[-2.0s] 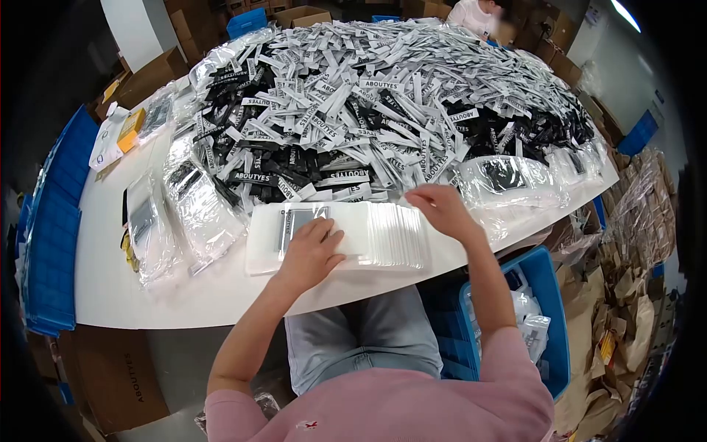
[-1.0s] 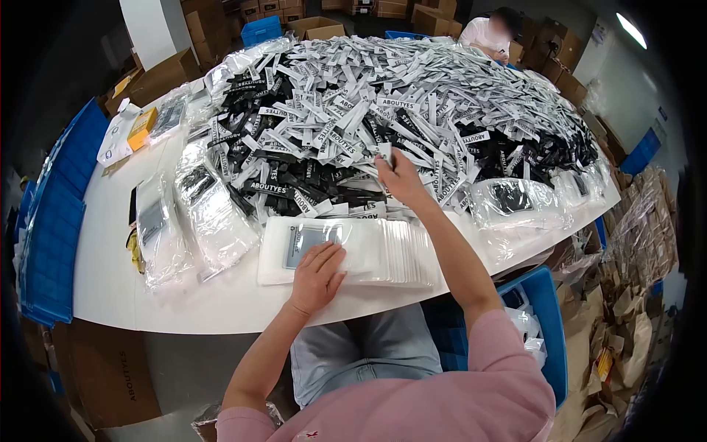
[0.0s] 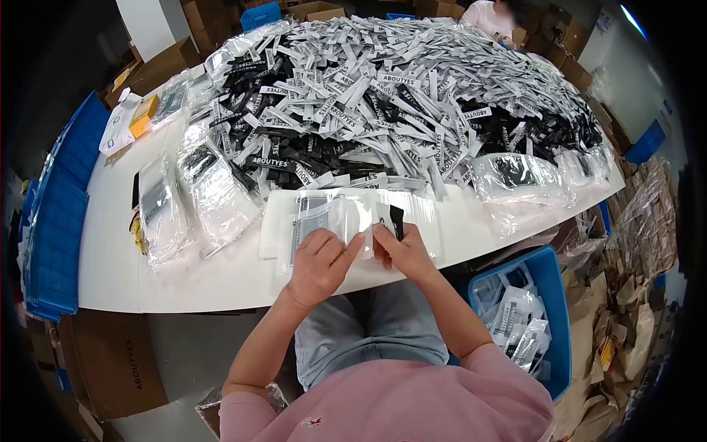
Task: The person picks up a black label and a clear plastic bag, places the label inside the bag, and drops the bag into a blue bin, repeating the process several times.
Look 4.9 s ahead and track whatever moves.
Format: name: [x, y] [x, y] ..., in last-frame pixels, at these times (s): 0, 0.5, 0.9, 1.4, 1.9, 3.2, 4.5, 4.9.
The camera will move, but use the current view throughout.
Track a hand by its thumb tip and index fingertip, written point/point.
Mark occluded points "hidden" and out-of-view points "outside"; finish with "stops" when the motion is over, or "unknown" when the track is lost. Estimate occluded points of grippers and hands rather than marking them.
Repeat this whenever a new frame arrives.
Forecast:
black label paired with white label: [395, 221] [366, 246] [356, 261] [371, 217] [344, 198] [326, 279] hidden hidden
clear printed plastic bag: [329, 223] [345, 220] [340, 209] [322, 158] [335, 183] [317, 282] hidden hidden
left hand: [344, 258]/[360, 235] [349, 245]/[357, 234] [345, 234]/[349, 219] [319, 207]/[341, 170] [347, 230]/[365, 194] [343, 233]/[334, 238] [350, 244]/[353, 223] [339, 247]/[337, 222]
right hand: [374, 227]/[375, 248] [350, 253]/[358, 240] [355, 260]/[364, 253] [353, 223]/[363, 206] [354, 219]/[346, 213] [351, 247]/[354, 246] [398, 174]/[393, 166] [399, 151]/[399, 147]

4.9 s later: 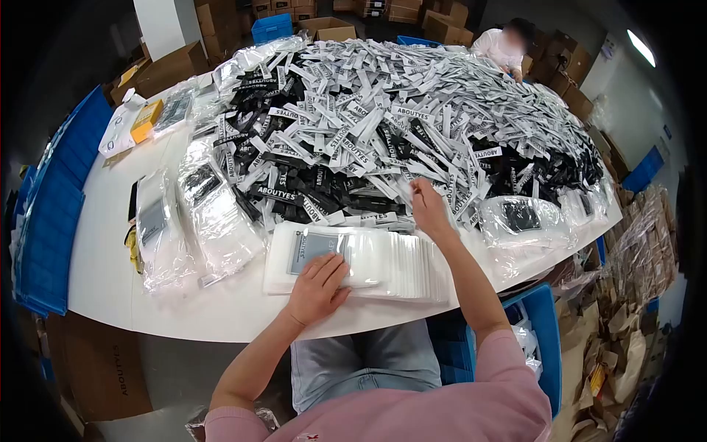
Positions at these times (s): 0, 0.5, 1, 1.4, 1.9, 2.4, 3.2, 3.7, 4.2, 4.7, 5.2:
black label paired with white label: [416, 190] [308, 180] [383, 293] [405, 277] [398, 277] [366, 311] [398, 268] [377, 289] [370, 292] [355, 274] [340, 256]
clear printed plastic bag: [323, 254] [323, 254] [322, 251] [328, 265] [327, 276] [323, 275] [338, 271] [336, 259] [375, 233] [343, 216] [321, 244]
left hand: [346, 289]/[346, 265] [345, 289]/[345, 266] [340, 282]/[338, 266] [344, 293]/[359, 272] [341, 296]/[359, 275] [330, 290]/[346, 269] [361, 312]/[365, 289] [362, 301]/[368, 294] [345, 276]/[353, 254] [363, 278]/[394, 257] [372, 297]/[394, 261]
right hand: [411, 193]/[411, 189] [314, 188]/[317, 184] [352, 295]/[355, 295] [382, 284]/[383, 301] [375, 282]/[390, 253] [346, 306]/[353, 311] [377, 282]/[379, 285] [368, 298]/[376, 287] [368, 292]/[378, 279] [367, 261]/[355, 256] [369, 278]/[368, 279]

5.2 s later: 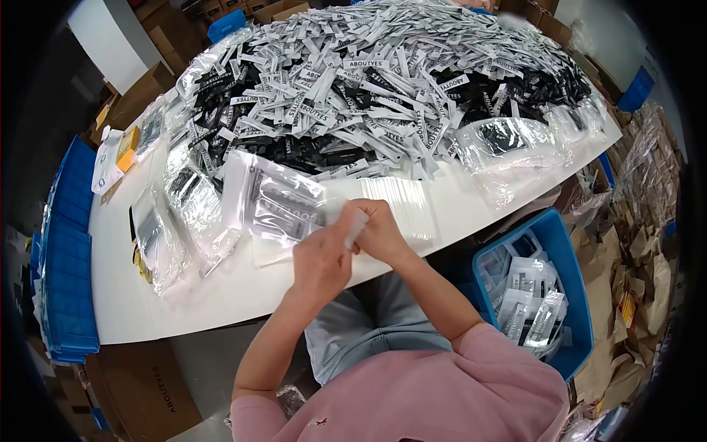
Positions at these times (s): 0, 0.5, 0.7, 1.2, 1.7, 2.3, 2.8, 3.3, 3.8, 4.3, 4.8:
black label paired with white label: [300, 210] [302, 253] [312, 276] [339, 280] hidden hidden hidden hidden hidden hidden hidden
clear printed plastic bag: [287, 204] [305, 246] [308, 273] [335, 285] hidden hidden hidden hidden hidden hidden hidden
black label paired with white label: hidden hidden hidden hidden hidden [332, 152] [279, 168] [349, 142] [352, 255] [366, 217] [332, 237]
clear printed plastic bag: hidden hidden hidden [303, 211] [303, 211] [290, 220] [285, 220] [283, 222] [287, 219] [310, 225] [316, 201]
left hand: [342, 245]/[347, 200] [304, 220]/[301, 216] [327, 226]/[318, 234] [332, 252]/[332, 244] [308, 248]/[303, 231] [327, 256]/[321, 235] [328, 256]/[321, 231] [320, 249]/[315, 229] [304, 234]/[304, 223] [351, 256]/[341, 230] [334, 239]/[336, 233]
right hand: [337, 226]/[338, 228] [343, 227]/[334, 225] [339, 232]/[338, 232] [348, 254]/[352, 251] [533, 232]/[539, 216] [339, 163]/[337, 156] [277, 172]/[284, 164] [328, 139]/[327, 150] [332, 261]/[343, 257] [345, 234]/[353, 234] [337, 244]/[335, 227]

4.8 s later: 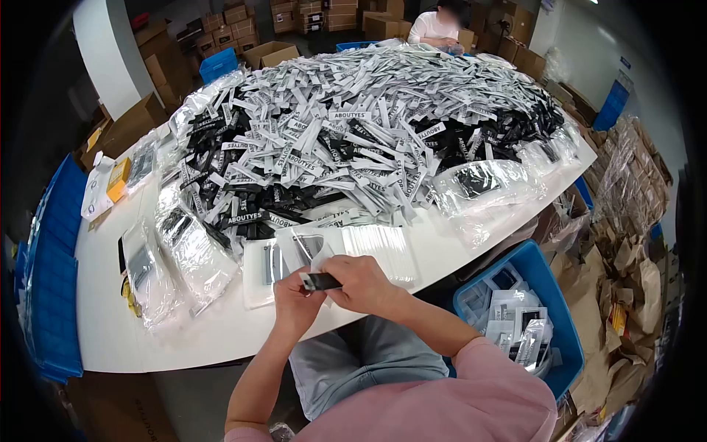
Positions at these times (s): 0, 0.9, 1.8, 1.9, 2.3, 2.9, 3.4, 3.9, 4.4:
black label paired with white label: [321, 282] hidden hidden hidden [298, 320] [336, 314] hidden hidden hidden
clear printed plastic bag: [308, 250] [315, 209] [309, 266] [315, 284] [304, 323] [342, 314] hidden hidden hidden
black label paired with white label: hidden hidden hidden hidden hidden hidden hidden [354, 182] [328, 160]
left hand: [323, 283]/[325, 277] [323, 266]/[343, 235] [320, 288]/[323, 234] [306, 277]/[314, 222] [319, 281]/[310, 288] [337, 295]/[326, 301] [324, 280]/[319, 253] [312, 288]/[305, 266] [312, 288]/[305, 265]
right hand: [325, 288]/[324, 272] [324, 254]/[322, 245] [327, 279]/[322, 277] [324, 287]/[321, 285] [327, 290]/[329, 288] [349, 300]/[349, 295] [421, 244]/[420, 237] [344, 187]/[347, 185] [310, 163]/[316, 169]

